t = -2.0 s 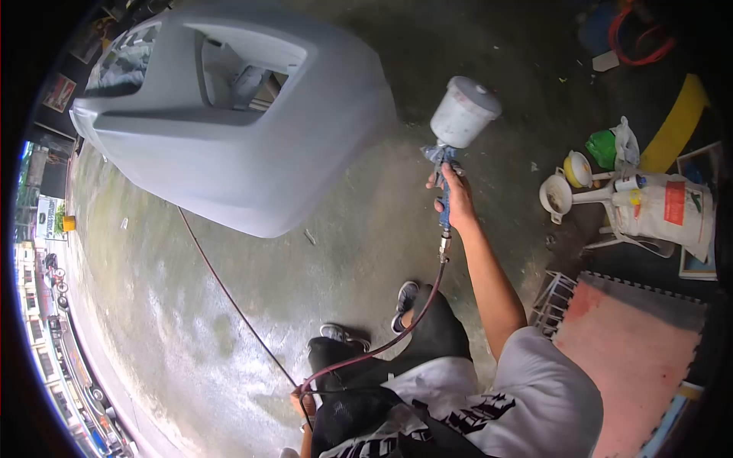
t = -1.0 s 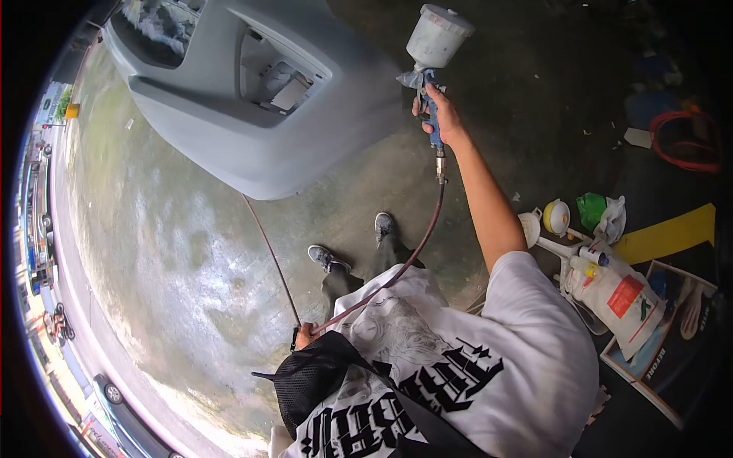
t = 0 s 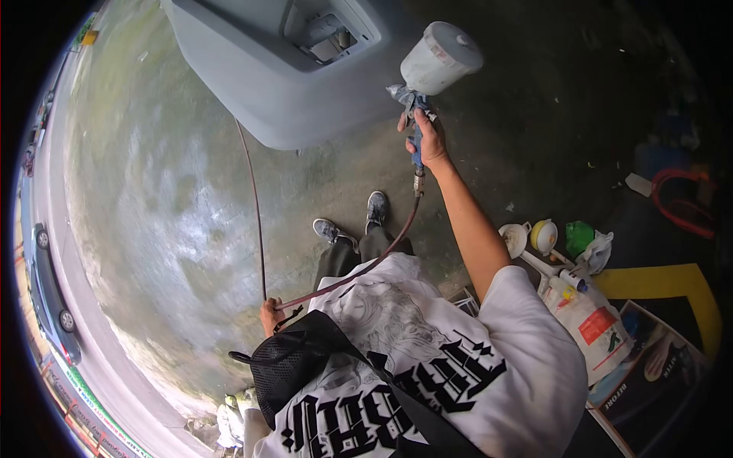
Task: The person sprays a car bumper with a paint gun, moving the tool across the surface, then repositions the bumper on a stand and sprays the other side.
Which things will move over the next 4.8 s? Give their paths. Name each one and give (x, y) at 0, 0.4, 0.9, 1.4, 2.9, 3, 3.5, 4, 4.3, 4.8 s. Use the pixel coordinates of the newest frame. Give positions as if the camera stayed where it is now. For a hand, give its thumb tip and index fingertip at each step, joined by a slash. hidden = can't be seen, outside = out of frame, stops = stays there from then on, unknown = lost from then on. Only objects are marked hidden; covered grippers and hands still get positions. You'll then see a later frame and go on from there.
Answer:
paint spray gun with white cup: (417, 98) (394, 116) (456, 101) (459, 103) (429, 134) (439, 127) (448, 125) (419, 139) (377, 160) (317, 182)
red air hose: (361, 271) (362, 274) (380, 265) (381, 262) (365, 293) (366, 286) (364, 270) (357, 291) (348, 302) (315, 338)
left hand: (277, 299)/(273, 303) (278, 301)/(274, 306) (296, 302)/(290, 307) (295, 308)/(290, 314) (294, 332)/(289, 337) (295, 327)/(289, 331) (300, 322)/(295, 326) (289, 329)/(284, 333) (280, 336)/(275, 339) (285, 341)/(280, 343)
right hand: (418, 108)/(405, 110) (398, 125)/(385, 128) (455, 109)/(445, 112) (456, 108)/(448, 114) (429, 143)/(418, 144) (439, 136)/(428, 137) (444, 129)/(436, 133) (418, 147)/(410, 150) (376, 169)/(369, 171) (320, 193)/(316, 187)

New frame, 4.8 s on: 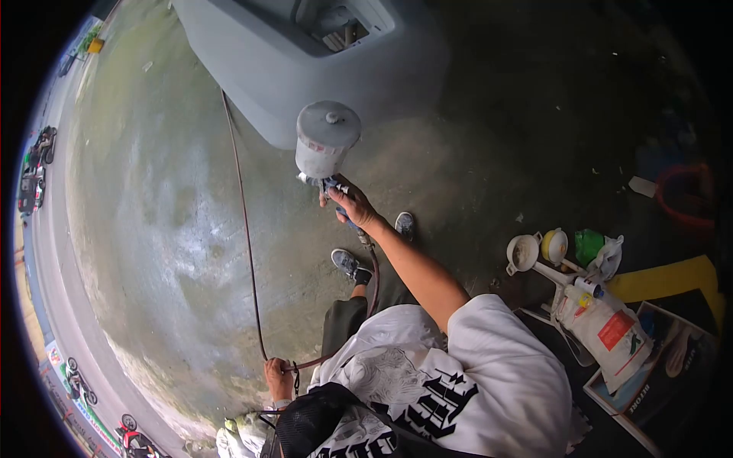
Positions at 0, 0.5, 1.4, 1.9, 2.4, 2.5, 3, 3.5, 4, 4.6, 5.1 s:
paint spray gun with white cup: (325, 177) (459, 108) outside (492, 8) outside outside hidden outside outside outside outside
red air hose: (321, 360) (316, 340) (448, 230) (489, 196) (485, 143) (485, 138) (467, 91) (462, 129) (464, 144) (458, 139) (470, 155)
left hand: (287, 363)/(282, 365) (299, 347)/(294, 343) (355, 302)/(350, 309) (365, 275)/(361, 283) (412, 248)/(408, 253) (415, 244)/(413, 250) (409, 214)/(401, 214) (396, 246)/(391, 245) (395, 256)/(390, 252) (390, 254)/(384, 250) (388, 263)/(384, 259)
right hand: (328, 188)/(323, 184) (459, 116)/(449, 125) outside/(492, 4) (495, 15)/(486, 24) outside outside unknown

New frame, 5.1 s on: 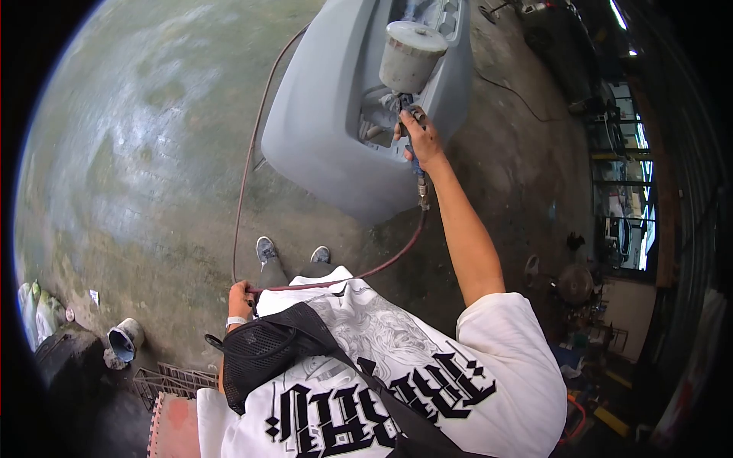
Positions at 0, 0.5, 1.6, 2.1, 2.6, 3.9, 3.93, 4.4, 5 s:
paint spray gun with white cup: (404, 100) (381, 119) outside (370, 16) (358, 126) (505, 74) (505, 76) (498, 88) (492, 103)
red air hose: (364, 275) (375, 280) (395, 190) (398, 224) (382, 282) (414, 223) (414, 224) (414, 249) (411, 255)
left hand: (249, 294)/(248, 289) (263, 290)/(262, 284) (289, 267)/(283, 266) (282, 279)/(275, 275) (270, 290)/(266, 286) (335, 290)/(329, 286) (334, 290)/(329, 286) (328, 299)/(324, 294) (322, 301)/(318, 298)
right hand: (404, 110)/(401, 117) (390, 128)/(385, 129) outside (375, 22)/(382, 33) (370, 136)/(373, 143) (503, 78)/(494, 82) (503, 80)/(494, 84) (500, 94)/(488, 99) (493, 112)/(483, 117)

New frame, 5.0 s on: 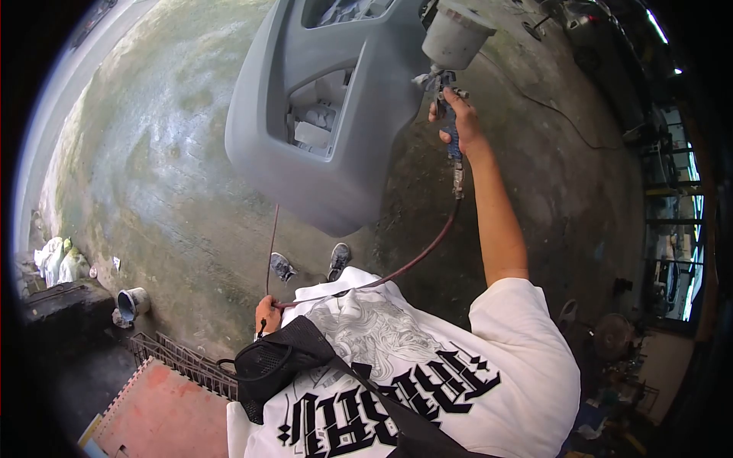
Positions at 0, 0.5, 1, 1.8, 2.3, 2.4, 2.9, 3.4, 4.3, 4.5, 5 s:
paint spray gun with white cup: (443, 78) (453, 95) (396, 119) (450, 131) (446, 132) (450, 129) (427, 189) (417, 226) (373, 145) (372, 195) (399, 221)
red air hose: (387, 278) (380, 286) (373, 292) (376, 295) (386, 292) (395, 282) (403, 304) (383, 334) (370, 319) (329, 348) (276, 331)
left hand: (277, 306)/(274, 303) (270, 306)/(268, 302) (264, 311)/(263, 307) (267, 311)/(266, 308) (278, 314)/(276, 309) (290, 312)/(287, 307) (314, 319)/(310, 311) (293, 339)/(289, 330) (267, 314)/(262, 307) (235, 321)/(231, 314) (186, 301)/(184, 297)
right hand: (446, 89)/(437, 99) (451, 106)/(444, 114) (404, 131)/(399, 137) (450, 137)/(445, 144) (447, 145)/(440, 143) (452, 140)/(448, 137) (429, 200)/(423, 184) (424, 235)/(417, 232) (379, 157)/(381, 167) (376, 209)/(371, 214) (392, 228)/(385, 229)

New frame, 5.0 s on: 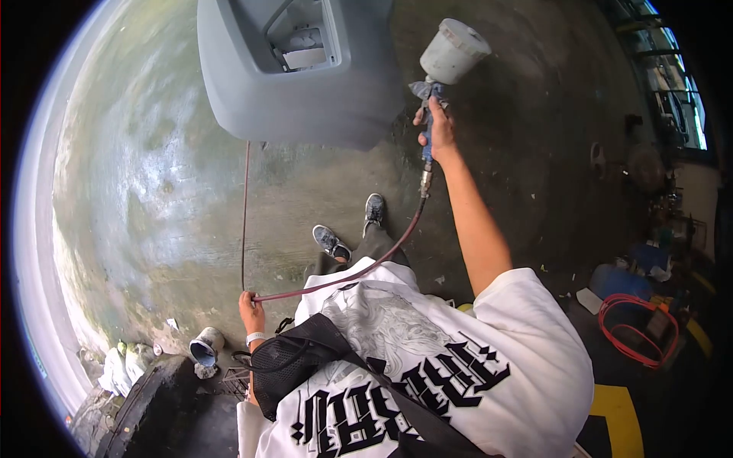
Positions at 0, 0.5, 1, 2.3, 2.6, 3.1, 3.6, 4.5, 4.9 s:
paint spray gun with white cup: (434, 89) (323, 102) (318, 123) (352, 146) (291, 156) (333, 160) (411, 149) (315, 159) (291, 173)
red air hose: (359, 274) (327, 295) (329, 295) (298, 300) (290, 310) (297, 308) (316, 290) (292, 312) (290, 318)
left hand: (257, 298)/(254, 296) (246, 311)/(241, 310) (248, 316)/(246, 316) (216, 311)/(213, 310) (219, 322)/(216, 320) (223, 314)/(219, 312) (237, 310)/(233, 307) (225, 325)/(221, 320) (226, 327)/(223, 322)
right hand: (432, 96)/(424, 103) (318, 115)/(320, 117) (315, 140)/(314, 135) (350, 155)/(349, 146) (285, 166)/(288, 158) (329, 168)/(329, 163) (407, 155)/(402, 155) (310, 165)/(309, 159) (287, 182)/(289, 177)

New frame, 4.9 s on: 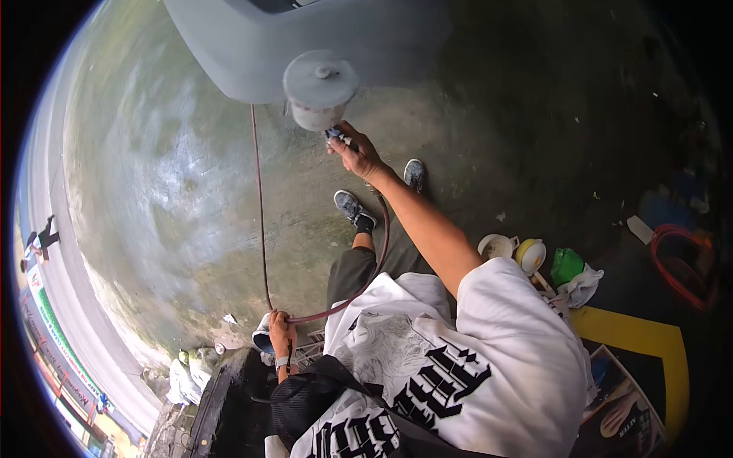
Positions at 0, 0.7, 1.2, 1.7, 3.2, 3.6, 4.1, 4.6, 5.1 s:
paint spray gun with white cup: (331, 128) (448, 106) (408, 106) (314, 106) (250, 53) outside outside hidden hidden
red air hose: (359, 293) (360, 272) (347, 291) (323, 299) (331, 277) (306, 243) (226, 246) (200, 210) (208, 161)
left hand: (290, 319)/(285, 315) (283, 307)/(279, 305) (276, 312)/(273, 310) (280, 302)/(274, 301) (289, 290)/(287, 291) (268, 262)/(268, 265) (192, 256)/(195, 263) (168, 215)/(171, 223) (125, 193)/(130, 199)
right hand: (330, 140)/(329, 134) (445, 112)/(435, 117) (409, 112)/(399, 114) (320, 119)/(315, 112) (251, 70)/(264, 70) outside outside unknown

